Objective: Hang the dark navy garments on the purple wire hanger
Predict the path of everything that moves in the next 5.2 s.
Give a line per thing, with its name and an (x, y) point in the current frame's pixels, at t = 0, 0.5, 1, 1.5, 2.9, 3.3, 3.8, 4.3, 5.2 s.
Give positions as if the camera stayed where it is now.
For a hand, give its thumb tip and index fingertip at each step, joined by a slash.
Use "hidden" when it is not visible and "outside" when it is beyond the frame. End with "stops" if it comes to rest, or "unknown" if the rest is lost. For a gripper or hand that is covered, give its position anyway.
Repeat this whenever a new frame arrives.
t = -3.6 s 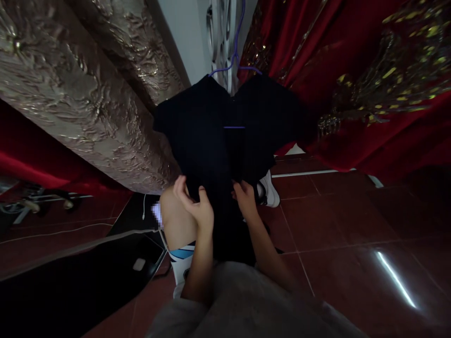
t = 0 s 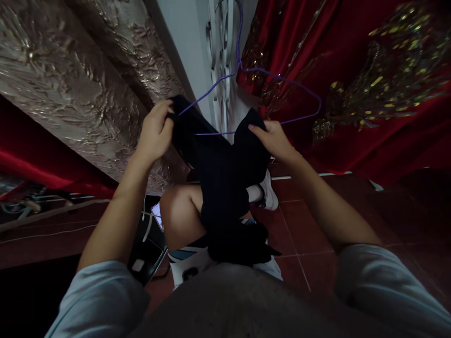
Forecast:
dark navy garment: (224, 169) (248, 148) (240, 147) (257, 134) (232, 154) (229, 150) (229, 149) (223, 152) (230, 152)
purple wire hanger: (241, 92) (230, 74) (228, 73) (266, 15) (218, 77) (219, 83) stops
left hand: (180, 117)/(178, 120) (184, 89)/(178, 97) (186, 94)/(180, 96) (203, 41)/(212, 57) (212, 165)/(211, 162) (221, 185)/(223, 182) (220, 189)/(212, 175) (231, 174)/(230, 178) unknown

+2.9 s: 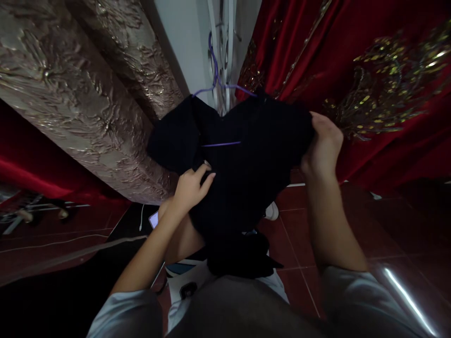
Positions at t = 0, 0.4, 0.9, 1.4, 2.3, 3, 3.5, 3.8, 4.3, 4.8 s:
dark navy garment: (233, 164) (230, 161) (230, 159) (224, 162) (231, 162) (226, 201) (223, 180) (222, 177) (237, 157) (233, 155)
left hand: (214, 174)/(212, 171) (223, 195)/(224, 191) (221, 198)/(213, 184) (232, 184)/(230, 187) unknown
right hand: (312, 120)/(310, 116) (231, 186)/(228, 197) (229, 187)/(232, 199) (234, 93)/(231, 119) (214, 171)/(218, 181) (228, 170)/(231, 171) (233, 133)/(240, 142) (242, 139)/(248, 146) (287, 106)/(279, 121) (299, 110)/(272, 129)

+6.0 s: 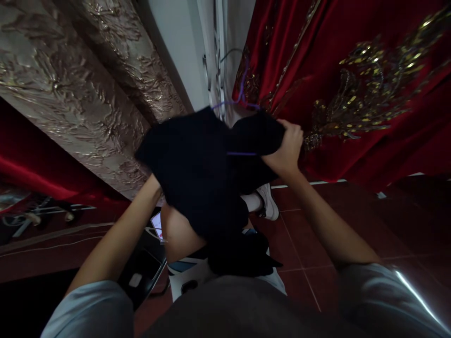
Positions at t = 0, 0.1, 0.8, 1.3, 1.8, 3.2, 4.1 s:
dark navy garment: (215, 174) (214, 161) (221, 168) (222, 160) (224, 156) (233, 163) (232, 203)
purple wire hanger: (241, 111) (248, 95) (225, 104) (220, 111) stops
right hand: (259, 147)/(276, 121) (265, 137)/(287, 111) (255, 151)/(275, 121) (222, 193)/(224, 201) (232, 187)/(231, 201) (220, 173)/(219, 182) (236, 162)/(233, 162)

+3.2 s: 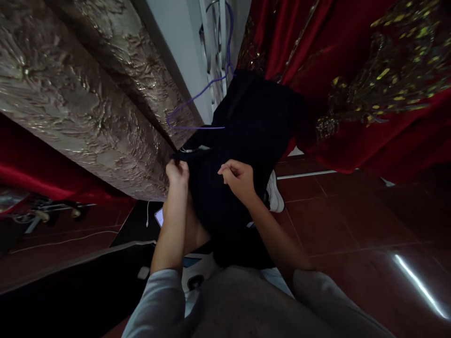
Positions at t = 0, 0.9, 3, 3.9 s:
dark navy garment: (236, 155) (236, 198) (240, 145) (199, 196)
purple wire hanger: (222, 90) (222, 90) (227, 79) (180, 140)
left hand: (181, 148)/(186, 147) (222, 181)/(224, 183) (180, 104)/(177, 107) (176, 180)/(183, 172)
right hand: (222, 167)/(221, 177) (241, 154)/(237, 154) unknown

